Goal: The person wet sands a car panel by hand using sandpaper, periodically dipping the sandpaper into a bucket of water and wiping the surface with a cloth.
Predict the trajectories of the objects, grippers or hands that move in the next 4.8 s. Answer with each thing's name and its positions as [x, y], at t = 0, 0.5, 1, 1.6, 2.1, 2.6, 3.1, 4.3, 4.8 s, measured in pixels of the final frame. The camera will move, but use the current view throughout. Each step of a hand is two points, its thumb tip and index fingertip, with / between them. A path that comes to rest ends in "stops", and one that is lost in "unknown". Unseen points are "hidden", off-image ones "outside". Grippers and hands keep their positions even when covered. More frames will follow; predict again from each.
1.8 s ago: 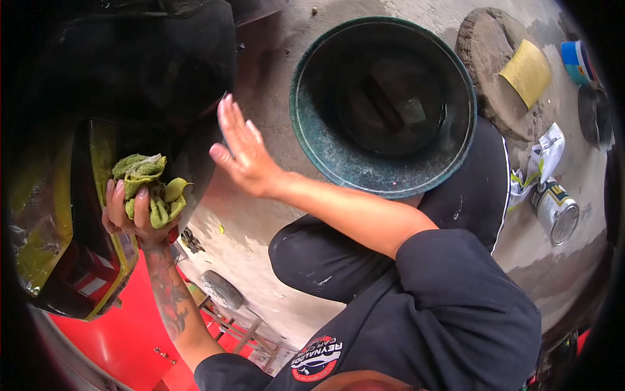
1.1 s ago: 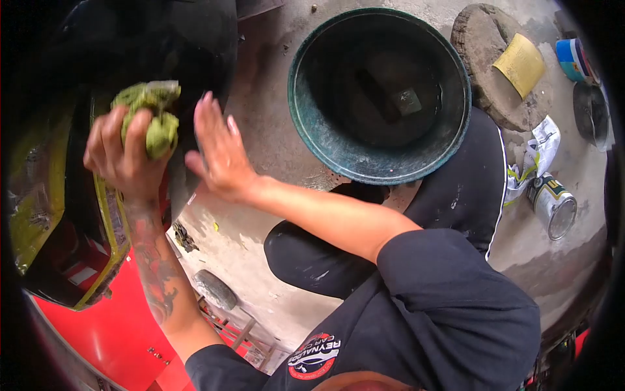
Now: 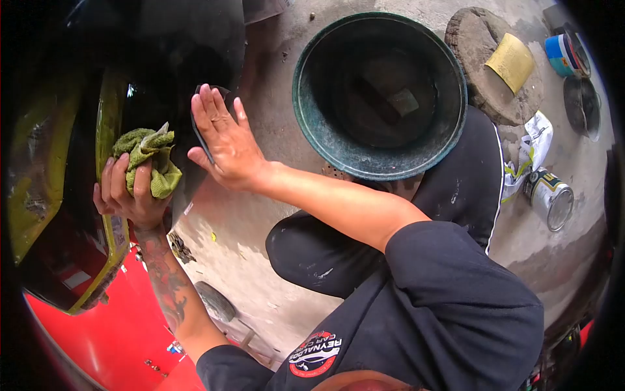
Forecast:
grey sandpaper sheet: [202, 122] [208, 67] [222, 73] [232, 48] [237, 3] [230, 12] [233, 2] [202, 43] [201, 42]
right hand: [187, 147]/[195, 86] [193, 101]/[217, 48] [204, 97]/[230, 53] [215, 64]/[241, 32] [221, 12]/outside [218, 21]/outside [201, 17]/outside [187, 71]/[204, 22] [196, 78]/[197, 23]

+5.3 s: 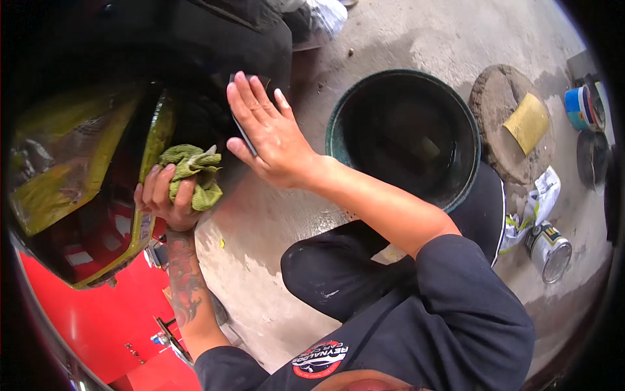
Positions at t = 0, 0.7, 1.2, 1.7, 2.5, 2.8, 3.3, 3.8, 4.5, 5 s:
green cloth: [192, 174] [195, 171] [196, 171] [209, 167] [393, 176] [361, 133] hidden hidden hidden hidden
grey sandpaper sheet: [246, 112] hidden hidden [409, 143] [442, 126] [417, 128] hidden hidden hidden hidden
left hand: [206, 178]/[187, 178] [197, 179]/[194, 183] [199, 179]/[194, 183] [226, 181]/[220, 176] [402, 166]/[398, 151] [376, 118]/[354, 94] unknown
right hand: [224, 141]/[226, 83] [382, 144]/[380, 136] [397, 153]/[395, 150] [412, 136]/[404, 128] [451, 137]/[445, 108] [427, 118]/[433, 107] unknown

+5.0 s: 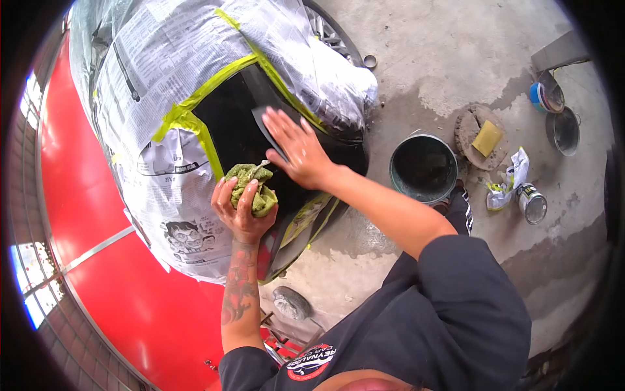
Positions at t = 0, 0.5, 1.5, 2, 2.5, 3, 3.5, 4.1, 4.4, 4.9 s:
grey sandpaper sheet: [267, 127] [289, 140] [319, 142] [311, 134] [282, 114] [282, 117] [251, 78] [274, 125] [252, 106] [252, 125]
right hand: [262, 150]/[263, 111] [284, 163]/[282, 126] [310, 164]/[313, 135] [305, 158]/[301, 127] [293, 145]/[287, 114] [290, 138]/[280, 110] [269, 107]/[261, 77] [276, 149]/[274, 113] [257, 135]/[259, 96] [258, 150]/[259, 110]

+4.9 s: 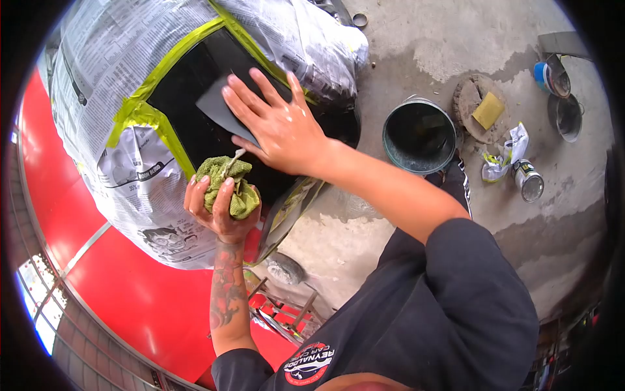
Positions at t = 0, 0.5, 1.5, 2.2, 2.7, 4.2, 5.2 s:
grey sandpaper sheet: [221, 108] [206, 53] [216, 51] [338, 123] [317, 119] [292, 157] [223, 73]
right hand: [231, 137]/[228, 87] [213, 91]/[217, 46] [233, 87]/[232, 47] [331, 151]/[333, 121] [308, 147]/[309, 111] [282, 183]/[281, 138] [225, 117]/[223, 70]

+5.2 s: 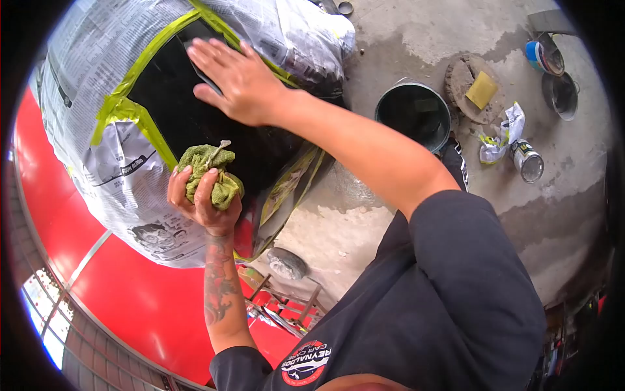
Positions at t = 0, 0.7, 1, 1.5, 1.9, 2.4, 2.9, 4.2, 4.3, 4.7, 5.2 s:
grey sandpaper sheet: [198, 61] [187, 45] [180, 46] [192, 58] [208, 68] [189, 35] [216, 53] [294, 67] [307, 62] [287, 71] [243, 71]
right hand: [203, 104]/[199, 58] [181, 76]/[188, 33] [175, 82]/[180, 36] [180, 90]/[188, 46] [209, 97]/[206, 54] [215, 65]/[200, 32] [242, 85]/[223, 49] [285, 77]/[276, 63] [293, 73]/[280, 55] [280, 87]/[276, 55] [251, 96]/[244, 70]

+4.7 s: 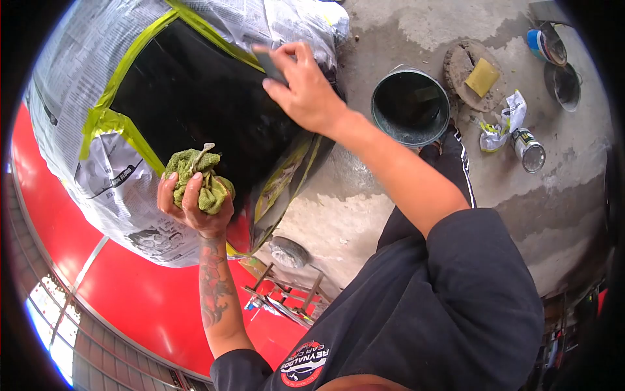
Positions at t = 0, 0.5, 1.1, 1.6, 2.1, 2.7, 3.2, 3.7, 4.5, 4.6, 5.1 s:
grey sandpaper sheet: [270, 66] [226, 69] [195, 53] [169, 34] [253, 85] [314, 97] [263, 88] [240, 80] [185, 51] [183, 54] [158, 43]
right hand: [265, 84]/[257, 50] [235, 95]/[227, 68] [199, 74]/[198, 47] [178, 62]/[183, 38] [263, 108]/[261, 79] [313, 111]/[310, 93] [270, 111]/[264, 82] [244, 99]/[236, 72] [191, 71]/[189, 50] [191, 72]/[189, 51] [171, 57]/[167, 35]

